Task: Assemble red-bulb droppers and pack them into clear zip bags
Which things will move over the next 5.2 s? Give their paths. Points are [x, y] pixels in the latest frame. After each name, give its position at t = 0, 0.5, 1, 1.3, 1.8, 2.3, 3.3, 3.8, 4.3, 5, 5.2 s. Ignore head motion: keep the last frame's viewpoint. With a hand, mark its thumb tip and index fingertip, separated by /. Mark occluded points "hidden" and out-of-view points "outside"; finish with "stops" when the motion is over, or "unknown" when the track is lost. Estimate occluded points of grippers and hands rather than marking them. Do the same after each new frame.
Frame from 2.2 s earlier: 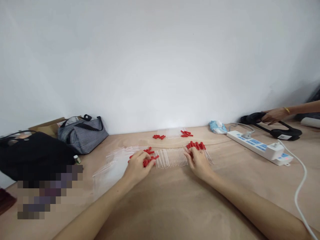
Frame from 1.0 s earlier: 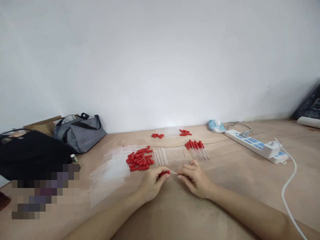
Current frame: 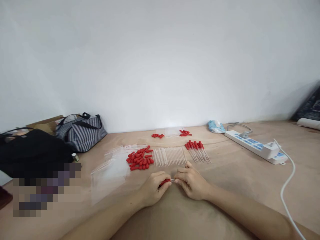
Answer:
red rubber bulb: [165, 181] [164, 176] [198, 144] [199, 145] stops
clear glass dropper tube: [174, 180] [175, 177] [203, 153] hidden hidden hidden hidden hidden hidden hidden hidden
red rubber bulb: hidden hidden hidden hidden hidden [141, 157] [161, 169] [164, 170] [162, 177] [163, 178] [161, 174]
clear glass dropper tube: hidden hidden hidden hidden hidden [186, 156] [183, 166] [172, 171] [173, 176] [171, 178] [171, 175]
left hand: [170, 182]/[171, 187] [166, 179]/[168, 178] [165, 179]/[162, 183] [165, 180]/[160, 184] [151, 161]/[147, 164] [146, 157]/[142, 162] [162, 172]/[166, 170] [164, 172]/[169, 173] [167, 178]/[168, 182] [168, 180]/[169, 184] [166, 177]/[168, 178]
right hand: [177, 179]/[177, 185] [177, 180]/[176, 181] [196, 148]/[196, 149] [197, 149]/[198, 149] [195, 148]/[197, 149] [187, 151]/[188, 154] [187, 169]/[183, 169] [178, 175]/[174, 176] [177, 178]/[174, 181] stops

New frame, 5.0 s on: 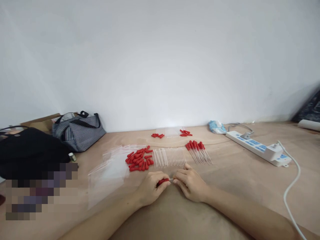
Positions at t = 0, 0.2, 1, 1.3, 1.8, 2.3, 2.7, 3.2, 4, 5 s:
red rubber bulb: [163, 181] [162, 177] [184, 146] stops
clear glass dropper tube: [172, 180] [171, 177] [189, 154] stops
red rubber bulb: hidden hidden hidden [149, 160] [158, 165] [167, 177] [164, 172] [164, 178] [166, 184] [186, 147]
clear glass dropper tube: hidden hidden hidden hidden [183, 155] [179, 168] [176, 171] [175, 177] [175, 182] [190, 155]
left hand: [169, 182]/[169, 187] [167, 179]/[169, 179] [151, 163]/[149, 160] [153, 163]/[153, 158] [156, 167]/[162, 164] [168, 181]/[169, 176] [165, 173]/[166, 175] [168, 178]/[169, 182] [171, 183]/[173, 187] [163, 179]/[165, 179]
right hand: [175, 179]/[174, 184] [176, 180]/[175, 182] [186, 151]/[187, 154] [185, 153]/[187, 155] [183, 149]/[185, 154] [186, 172]/[180, 169] [183, 176]/[178, 175] [182, 180]/[177, 181] [179, 181]/[177, 185] [186, 150]/[190, 152]

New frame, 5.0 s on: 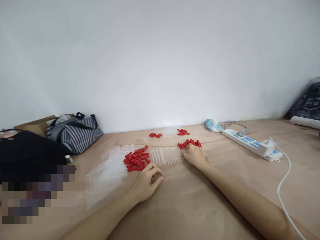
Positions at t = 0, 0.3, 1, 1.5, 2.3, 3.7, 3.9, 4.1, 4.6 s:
red rubber bulb: [145, 148] [145, 148] [145, 140] [160, 178] [161, 172] [160, 180] [163, 171] [189, 138] [202, 146]
clear glass dropper tube: hidden hidden [179, 155] [181, 155] [171, 173] [169, 178] [173, 175] [196, 146] [206, 154]
left hand: [161, 178]/[163, 177] [149, 160]/[149, 162] [148, 138]/[147, 138] [157, 180]/[160, 179] [163, 175]/[164, 176] [165, 181]/[166, 185] [160, 177]/[162, 168] [157, 174]/[156, 168] [161, 179]/[162, 181]
right hand: [184, 149]/[187, 151] [183, 149]/[186, 152] [181, 152]/[181, 152] [183, 157]/[179, 155] [178, 175]/[176, 177] [174, 180]/[174, 184] [178, 176]/[177, 179] [195, 147]/[192, 147] [198, 147]/[199, 147]

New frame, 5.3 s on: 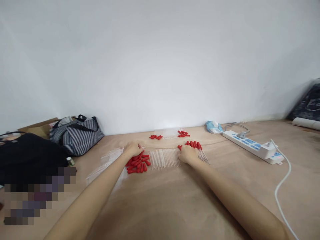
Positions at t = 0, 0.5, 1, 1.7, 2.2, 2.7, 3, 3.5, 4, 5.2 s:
red rubber bulb: hidden [141, 150] [141, 148] [159, 174] [160, 175] [161, 183] [161, 185] [162, 178] [198, 145] hidden
clear glass dropper tube: hidden [178, 156] [177, 154] [175, 167] [170, 173] [171, 181] [171, 183] [172, 179] [203, 154] hidden
left hand: [142, 149]/[140, 150] [145, 149]/[143, 148] [145, 149]/[143, 150] [163, 178]/[164, 178] [164, 177]/[167, 175] [165, 183]/[166, 187] [166, 185]/[166, 191] [163, 181]/[166, 170] [162, 181]/[165, 177] unknown
right hand: [182, 154]/[182, 153] [178, 154]/[180, 153] [178, 153]/[180, 154] [180, 172]/[176, 170] [176, 177]/[172, 177] [176, 182]/[174, 184] [175, 183]/[174, 187] [176, 179]/[177, 181] [199, 150]/[198, 148] [179, 156]/[179, 153]

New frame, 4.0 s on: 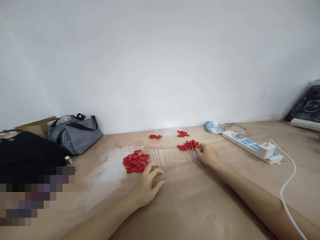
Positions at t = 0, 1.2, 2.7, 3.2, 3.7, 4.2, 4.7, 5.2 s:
red rubber bulb: hidden hidden [161, 178] [161, 184] [163, 186] [185, 147] [187, 147] hidden
clear glass dropper tube: hidden [176, 157] [171, 177] [171, 183] [171, 185] [190, 154] hidden hidden
right hand: [198, 149]/[197, 148] [179, 155]/[178, 153] [178, 180]/[173, 180] [179, 183]/[176, 185] [176, 184]/[175, 189] [187, 156]/[185, 154] [185, 150]/[186, 151] [176, 155]/[177, 153]

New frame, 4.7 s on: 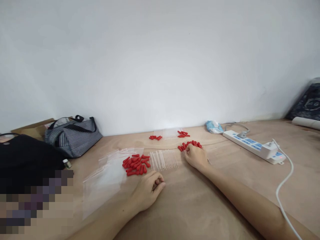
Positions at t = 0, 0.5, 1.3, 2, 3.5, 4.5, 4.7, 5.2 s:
red rubber bulb: hidden [143, 153] [164, 177] [162, 180] [166, 187] [189, 147] [187, 146] hidden
clear glass dropper tube: hidden [176, 158] [180, 160] [172, 178] [172, 184] [194, 155] hidden hidden
left hand: [163, 184]/[163, 186] [146, 155]/[148, 156] [165, 180]/[167, 178] [166, 181]/[167, 184] [168, 187]/[168, 192] [163, 185]/[166, 184] [161, 180]/[164, 181] [145, 157]/[143, 158]
right hand: [186, 151]/[187, 152] [177, 156]/[178, 154] [181, 161]/[180, 163] [180, 181]/[177, 183] [176, 184]/[175, 187] [189, 149]/[190, 150] [185, 151]/[186, 153] [176, 158]/[176, 156]

